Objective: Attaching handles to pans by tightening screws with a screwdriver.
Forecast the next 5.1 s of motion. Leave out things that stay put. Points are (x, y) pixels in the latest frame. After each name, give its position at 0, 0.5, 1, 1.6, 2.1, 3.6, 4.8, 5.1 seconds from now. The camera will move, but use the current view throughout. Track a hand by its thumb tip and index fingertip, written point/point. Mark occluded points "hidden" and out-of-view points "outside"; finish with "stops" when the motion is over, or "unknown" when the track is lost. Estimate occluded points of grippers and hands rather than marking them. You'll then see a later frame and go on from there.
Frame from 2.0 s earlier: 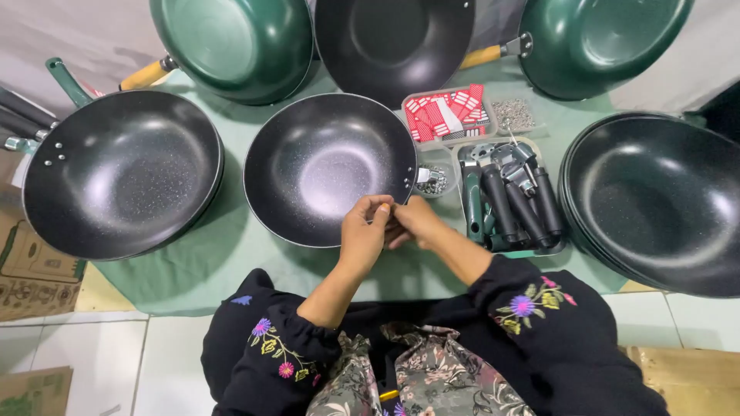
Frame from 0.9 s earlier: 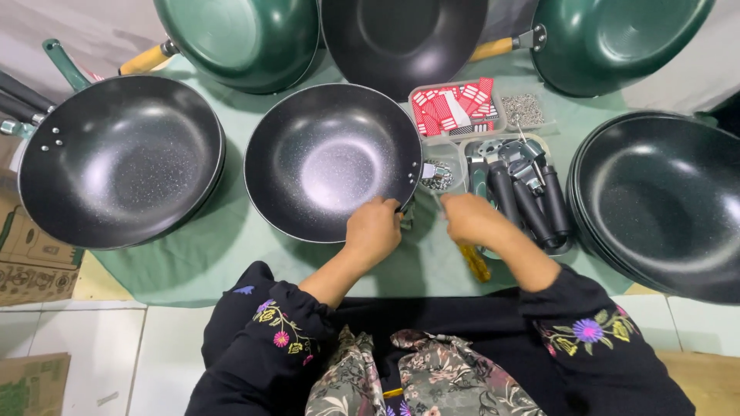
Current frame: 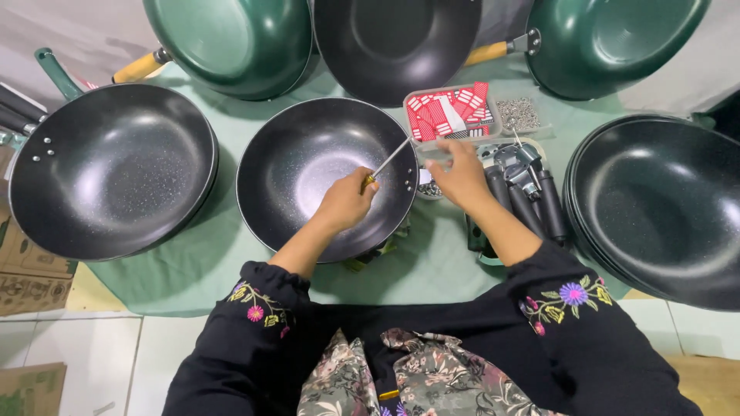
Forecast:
left hand: (377, 187)/(373, 178) (356, 193)/(355, 179) (353, 190)/(354, 176) (350, 187)/(352, 173) (351, 189)/(352, 173) (343, 182)/(338, 170) stops
right hand: (428, 164)/(438, 145) (415, 172)/(418, 159) (422, 169)/(416, 160) (423, 168)/(418, 160) (423, 168)/(418, 160) (425, 163)/(418, 152) stops

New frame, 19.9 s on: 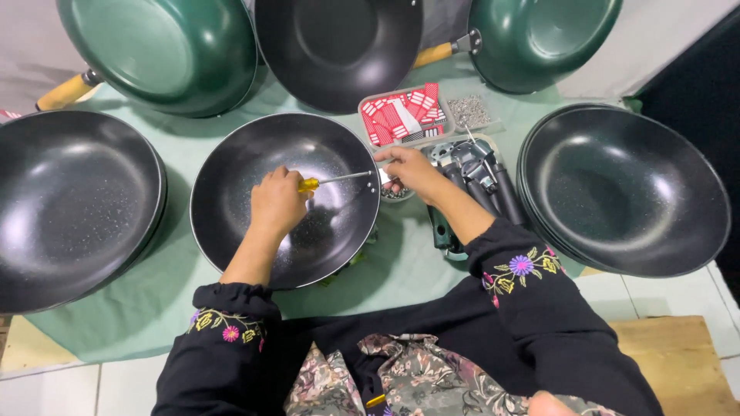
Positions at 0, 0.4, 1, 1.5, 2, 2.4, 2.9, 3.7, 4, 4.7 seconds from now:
left hand: (305, 197)/(298, 185) (307, 198)/(298, 183) (307, 192)/(300, 181) (310, 191)/(301, 180) (302, 198)/(296, 184) (308, 201)/(302, 186) (310, 200)/(303, 186) (314, 207)/(303, 197) stops

